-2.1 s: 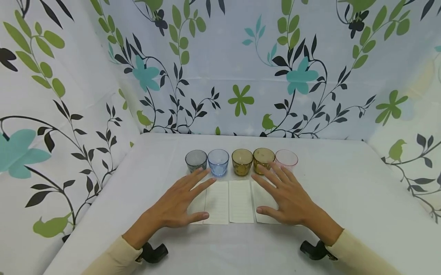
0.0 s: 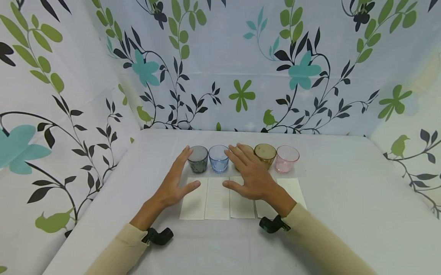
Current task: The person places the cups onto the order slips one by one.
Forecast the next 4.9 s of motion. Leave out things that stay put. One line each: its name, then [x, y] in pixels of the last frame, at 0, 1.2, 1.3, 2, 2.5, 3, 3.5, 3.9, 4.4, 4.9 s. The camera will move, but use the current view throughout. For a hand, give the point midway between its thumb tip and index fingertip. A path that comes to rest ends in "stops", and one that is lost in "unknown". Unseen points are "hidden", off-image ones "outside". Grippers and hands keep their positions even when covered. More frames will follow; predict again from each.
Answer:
left hand: [193, 166] [182, 153] [181, 153] [179, 149] [178, 148] stops
right hand: [221, 167] [199, 158] [198, 158] [191, 155] [190, 154] [191, 154] [193, 155] [192, 154] [191, 149] [191, 148]

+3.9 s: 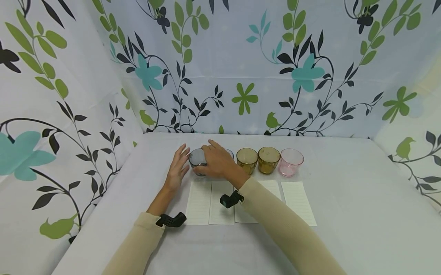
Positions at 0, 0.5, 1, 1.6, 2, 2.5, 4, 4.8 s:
gray glass cup: [199, 161] [199, 155] [200, 155] [203, 162] [203, 168] [202, 176] [197, 189] [197, 190]
right hand: [195, 158] [195, 152] [194, 152] [197, 158] [197, 164] [196, 172] [191, 187] [196, 183]

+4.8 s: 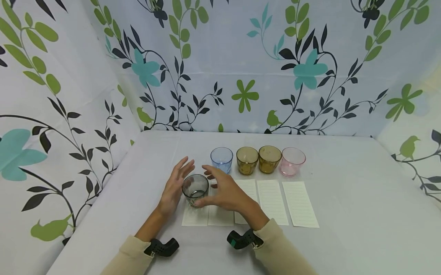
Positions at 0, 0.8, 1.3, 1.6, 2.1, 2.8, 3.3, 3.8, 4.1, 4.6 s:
left hand: [182, 167] [194, 177] [198, 180] [200, 182] stops
right hand: [195, 183] [210, 167] [215, 155] [214, 153] [215, 150] [214, 151] [215, 151] [217, 152] [217, 154] [216, 156]

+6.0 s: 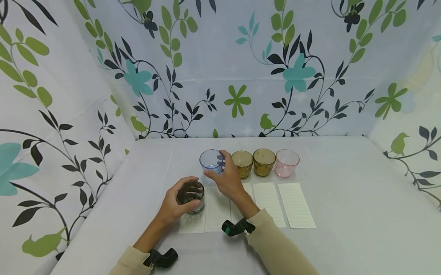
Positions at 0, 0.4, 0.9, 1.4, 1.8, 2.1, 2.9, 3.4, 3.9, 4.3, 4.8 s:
blue glass cup: [212, 163] [212, 162] [212, 166] [213, 170] [213, 177] [214, 180] [216, 190] stops
right hand: [209, 159] [210, 159] [210, 163] [211, 168] [211, 173] [211, 177] [213, 187] [213, 188] [213, 189] [214, 187] [218, 178]

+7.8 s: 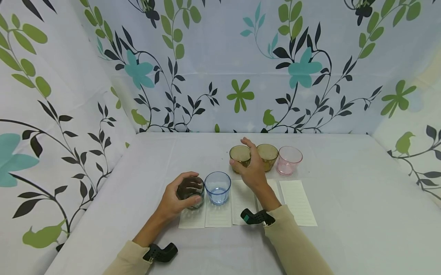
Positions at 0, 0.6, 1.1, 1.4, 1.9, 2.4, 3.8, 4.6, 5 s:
right hand: [232, 149] [232, 150] [233, 151] [235, 151] [236, 153] [235, 154] [236, 153] [241, 153] [241, 157]

